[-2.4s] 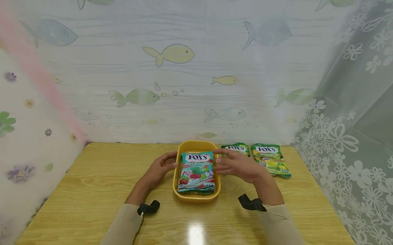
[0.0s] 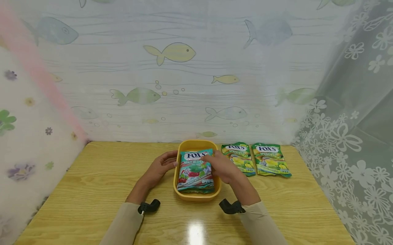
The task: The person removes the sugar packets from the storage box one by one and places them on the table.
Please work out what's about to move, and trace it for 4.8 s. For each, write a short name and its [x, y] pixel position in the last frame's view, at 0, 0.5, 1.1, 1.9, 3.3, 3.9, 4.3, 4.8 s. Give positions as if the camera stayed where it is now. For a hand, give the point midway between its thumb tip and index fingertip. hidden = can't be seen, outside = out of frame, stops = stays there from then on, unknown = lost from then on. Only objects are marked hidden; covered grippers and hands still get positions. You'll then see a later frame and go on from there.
teal Fox's Mint Blossom candy packet: [196, 170] [196, 170] [196, 169] [195, 167] [199, 166] [203, 167] [205, 168] [212, 171]
right hand: [202, 154] [201, 157] [201, 155] [202, 155] [208, 155] [212, 156] [215, 158] [222, 160]

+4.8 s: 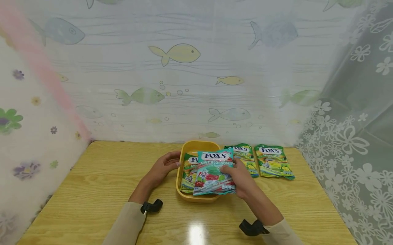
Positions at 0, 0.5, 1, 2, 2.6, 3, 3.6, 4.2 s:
teal Fox's Mint Blossom candy packet: [215, 172] [222, 176] [228, 180] [242, 190] [247, 196] [249, 201] stops
right hand: [224, 161] [230, 165] [237, 169] [246, 177] [250, 184] [252, 188] [254, 187] [259, 184]

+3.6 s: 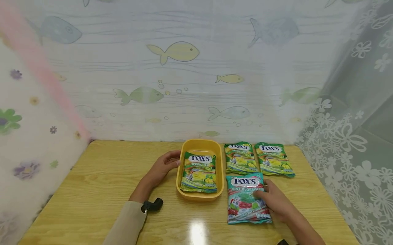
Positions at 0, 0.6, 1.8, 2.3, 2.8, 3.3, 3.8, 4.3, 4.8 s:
right hand: [254, 185] [259, 182] [235, 169] [225, 164] [216, 161] [207, 159] [203, 157] stops

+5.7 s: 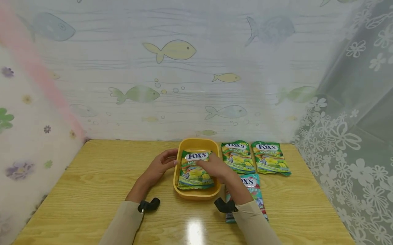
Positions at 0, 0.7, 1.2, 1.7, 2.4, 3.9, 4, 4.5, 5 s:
green and yellow Fox's Spring Tea candy packet: [196, 170] [195, 169] [194, 168] [195, 167] [198, 167] [230, 174] [233, 176] [243, 180] [253, 181]
right hand: [200, 166] [200, 158] [199, 158] [199, 158] [206, 157] [241, 163] [243, 164] [253, 169] [264, 171]

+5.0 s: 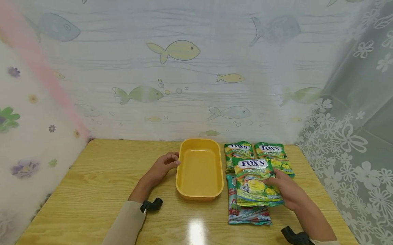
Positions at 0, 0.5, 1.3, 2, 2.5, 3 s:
green and yellow Fox's Spring Tea candy packet: [257, 182] [268, 186] [282, 194] [289, 196] [289, 199] [289, 200]
right hand: [267, 173] [267, 172] [279, 178] [286, 184] [288, 185] unknown

